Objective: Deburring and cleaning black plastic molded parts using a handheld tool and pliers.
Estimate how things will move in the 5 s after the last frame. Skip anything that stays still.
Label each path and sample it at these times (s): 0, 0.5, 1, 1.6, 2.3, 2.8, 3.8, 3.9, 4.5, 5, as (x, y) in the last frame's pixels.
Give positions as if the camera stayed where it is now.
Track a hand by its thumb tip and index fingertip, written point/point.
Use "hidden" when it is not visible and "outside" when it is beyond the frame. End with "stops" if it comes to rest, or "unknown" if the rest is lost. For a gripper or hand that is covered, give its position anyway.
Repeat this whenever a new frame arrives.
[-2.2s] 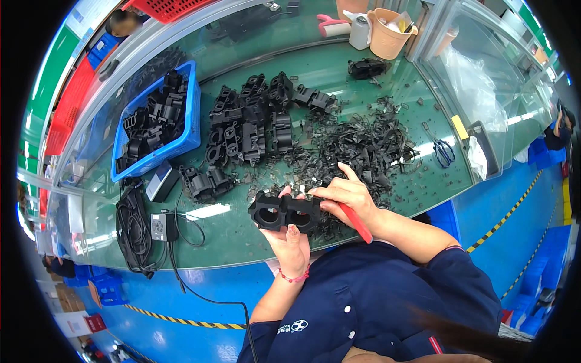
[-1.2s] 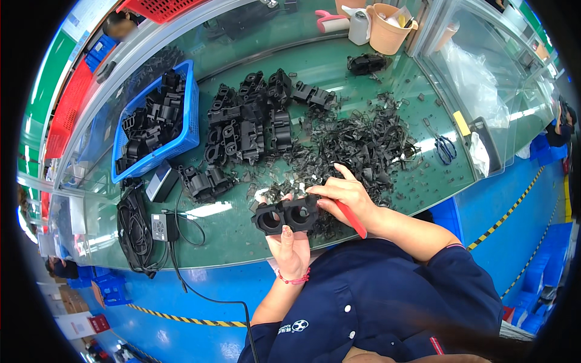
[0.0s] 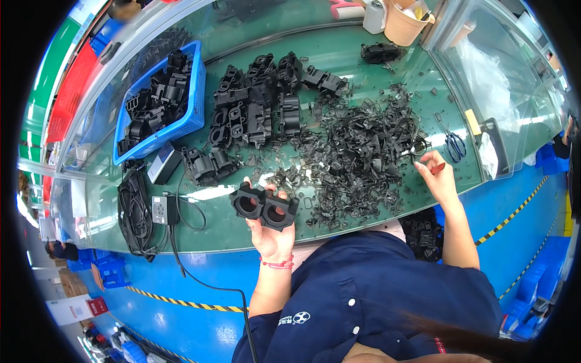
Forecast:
black plastic twin-bore molded part: (264, 206) (299, 211) (300, 211) (307, 196) (293, 189) (299, 194) (301, 194) (301, 194) (310, 196) (308, 197)
red-handled deburring tool: (436, 170) (435, 159) (423, 160) (427, 163) stops
blue-handled scissors: (453, 142) (453, 142) (453, 142) (453, 142) (455, 132) (370, 171) (389, 150) (414, 138) (384, 173) (374, 174)
left hand: (248, 224)/(247, 182) (290, 228)/(280, 184) (289, 225)/(288, 185) (299, 201)/(292, 177) (292, 198)/(283, 171) (300, 206)/(285, 176) unknown
right hand: (418, 165)/(424, 162) (432, 175)/(433, 173) (424, 176)/(428, 169) (439, 166)/(440, 152) (453, 142)/(456, 128) (374, 185)/(374, 164) (393, 162)/(397, 149) (416, 149)/(421, 137) (388, 189)/(388, 167) (379, 189)/(378, 168)

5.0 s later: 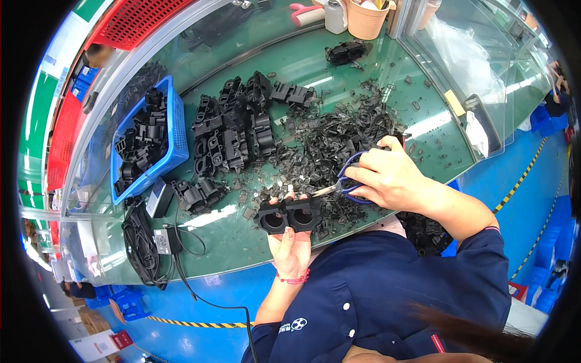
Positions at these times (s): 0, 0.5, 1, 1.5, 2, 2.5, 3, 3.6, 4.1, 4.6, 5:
black plastic twin-bore molded part: (288, 214) (286, 215) (278, 214) (279, 217) (280, 217) (283, 212) (287, 213) (297, 206) outside outside hidden
blue-handled scissors: (345, 183) (348, 171) (335, 190) (330, 188) (338, 181) (410, 127) (420, 132) (421, 137) stops
right hand: (357, 194)/(352, 175) (357, 180)/(358, 165) (341, 202)/(343, 182) (338, 201)/(340, 182) (344, 191)/(347, 176) (411, 133)/(417, 125) (424, 136)/(427, 128) (350, 217)/(333, 184) outside outside (324, 79)/(315, 74)

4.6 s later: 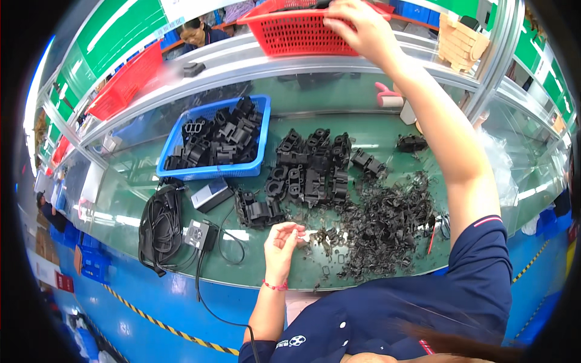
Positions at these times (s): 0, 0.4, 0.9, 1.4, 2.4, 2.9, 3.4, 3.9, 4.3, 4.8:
black plastic twin-bore molded part: (271, 211) (271, 209) (268, 209) (314, 215) (357, 236) (343, 233) (338, 242) (335, 247) (345, 249) (350, 255)
red-handled deburring tool: (432, 238) (432, 238) (432, 238) (433, 237) (463, 217) (421, 214) (404, 221) (402, 231) (395, 229) (382, 227)
left hand: (296, 233)/(295, 224) (273, 220)/(258, 196) (259, 223)/(254, 203) (319, 227)/(313, 211) (353, 254)/(350, 238) (349, 251)/(335, 228) (345, 257)/(342, 230) (343, 263)/(334, 226) (352, 266)/(347, 236) (348, 257)/(349, 238)
right hand: (333, 23)/(328, 11) (406, 162)/(403, 156) (462, 215)/(462, 215) (428, 243)/(437, 243) (452, 218)/(450, 218) (408, 208)/(398, 218) (391, 223)/(380, 219) (378, 235)/(370, 227) (372, 235)/(364, 227) (361, 233)/(351, 231)

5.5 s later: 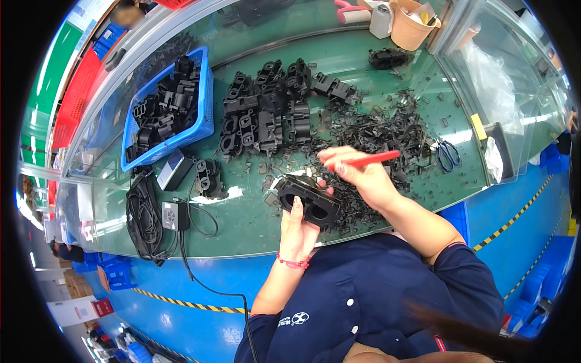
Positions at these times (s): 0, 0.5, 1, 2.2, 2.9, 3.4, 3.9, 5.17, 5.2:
black plastic twin-bore molded part: (308, 201) (305, 200) (310, 205) (320, 200) (336, 205) (332, 204) (333, 204) (295, 205) (295, 205)
red-handled deburring tool: (366, 161) (367, 189) (436, 136) (365, 195) (377, 177) (376, 179) (375, 179) (359, 165) (356, 165)
left hand: (297, 198)/(306, 181) (298, 209)/(299, 183) (303, 212)/(301, 187) (319, 202)/(303, 173) (329, 206)/(319, 180) (323, 204)/(315, 180) (325, 206)/(316, 182) (256, 202)/(292, 174) (255, 201)/(291, 174)
right hand: (340, 167)/(328, 166) (337, 193)/(328, 189) (421, 119)/(411, 104) (342, 199)/(337, 186) (353, 185)/(341, 176) (353, 189)/(340, 180) (354, 189)/(341, 178) (329, 183)/(314, 180) (327, 183)/(312, 181)

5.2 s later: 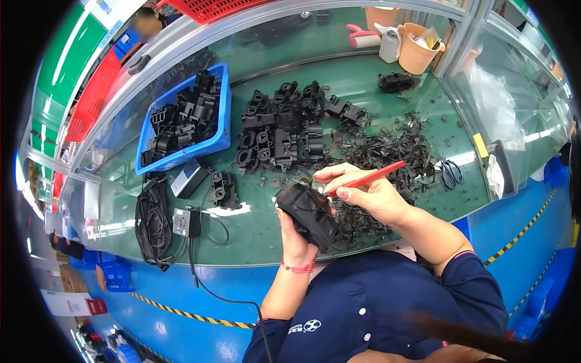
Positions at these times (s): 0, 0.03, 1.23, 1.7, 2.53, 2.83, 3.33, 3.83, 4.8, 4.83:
black plastic twin-bore molded part: (308, 216) (307, 216) (324, 210) (327, 223) (308, 213) (316, 213) (317, 210) (314, 212) (324, 222) (322, 222)
red-handled deburring tool: (368, 179) (365, 179) (410, 161) (447, 144) (375, 173) (366, 177) (380, 176) (364, 189) (385, 152) (397, 135)
left hand: (272, 211)/(306, 188) (271, 210)/(305, 187) (296, 202)/(326, 192) (309, 206)/(330, 194) (283, 207)/(310, 188) (292, 212)/(313, 189) (296, 208)/(315, 192) (293, 206)/(317, 193) (308, 211)/(326, 199) (306, 213)/(326, 200)
right hand: (341, 194)/(327, 191) (339, 194)/(326, 192) (374, 158)/(360, 149) (421, 125)/(411, 111) (347, 187)/(336, 184) (342, 194)/(328, 189) (350, 185)/(341, 179) (335, 207)/(324, 205) (365, 139)/(361, 136) (372, 128)/(368, 126)

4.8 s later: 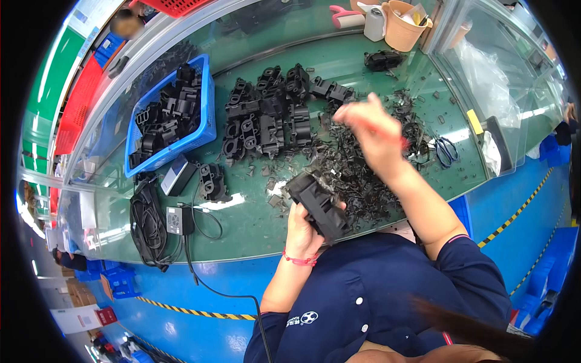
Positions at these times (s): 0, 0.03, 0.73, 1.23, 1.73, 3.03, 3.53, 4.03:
black plastic twin-bore molded part: (317, 208) (315, 208) (289, 195) (288, 194) (303, 194) (297, 196) (295, 192) (321, 188)
red-handled deburring tool: (377, 131) (389, 113) (357, 175) (355, 213) (358, 187) (367, 177) (391, 128) (366, 158)
left hand: (299, 197)/(318, 183) (297, 200)/(318, 185) (271, 196)/(287, 171) (270, 198)/(285, 178) (284, 190)/(301, 176) (280, 201)/(285, 175) (272, 184)/(294, 168) (336, 203)/(301, 163)
right hand: (355, 118)/(350, 114) (362, 106)/(358, 104) (329, 204)/(318, 204) (322, 214)/(316, 211) (330, 173)/(324, 161) (349, 195)/(334, 197) (362, 141)/(355, 129) (337, 177)/(326, 173)

